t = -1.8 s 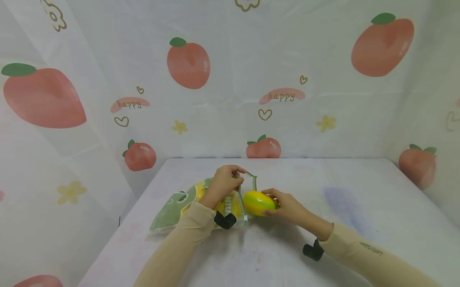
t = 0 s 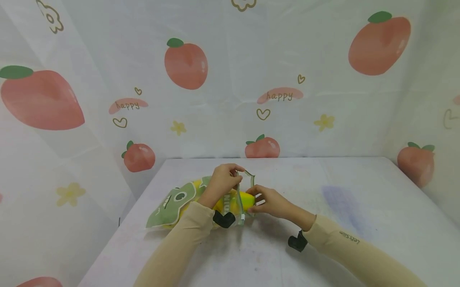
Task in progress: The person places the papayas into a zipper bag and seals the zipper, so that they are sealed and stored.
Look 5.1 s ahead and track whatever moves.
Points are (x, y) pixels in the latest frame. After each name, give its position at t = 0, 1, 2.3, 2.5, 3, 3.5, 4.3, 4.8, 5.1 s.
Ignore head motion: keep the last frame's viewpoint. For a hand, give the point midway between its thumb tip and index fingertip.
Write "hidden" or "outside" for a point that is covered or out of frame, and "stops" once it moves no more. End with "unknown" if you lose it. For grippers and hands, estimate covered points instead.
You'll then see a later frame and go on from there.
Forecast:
left hand: (242, 175) (242, 175) (241, 176) (241, 176) (241, 176) (242, 177) (243, 177) (234, 175) (225, 195)
right hand: (245, 203) (245, 199) (248, 195) (252, 191) (261, 186) (252, 227) (241, 222) stops

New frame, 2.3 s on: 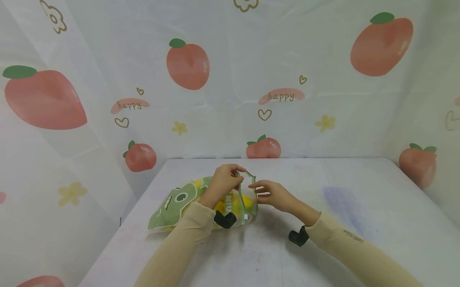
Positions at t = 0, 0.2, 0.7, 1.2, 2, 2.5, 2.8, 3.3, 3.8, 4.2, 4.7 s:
left hand: (243, 176) (243, 176) (243, 176) (244, 177) (244, 177) (235, 176) (226, 195) (241, 251) (239, 233) (237, 225) (238, 225)
right hand: (249, 196) (254, 191) (262, 186) (254, 227) (243, 222) stops

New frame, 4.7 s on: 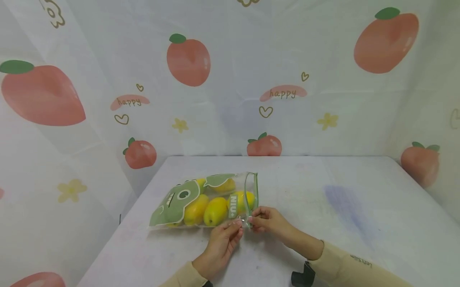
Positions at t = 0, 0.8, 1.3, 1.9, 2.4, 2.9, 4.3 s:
clear zipper bag with green dinosaur print: (206, 201) (206, 200) (207, 201) (209, 202) (212, 203) (215, 205) (219, 206)
yellow-green papaya: (240, 201) (240, 201) (238, 190) (239, 189) (242, 191) (246, 193) (248, 196)
left hand: (240, 223) (241, 223) (243, 229) (243, 235) (247, 241) (249, 246) (174, 178)
right hand: (247, 222) (246, 215) (249, 200) (251, 184) (257, 174) (261, 172) (265, 182)

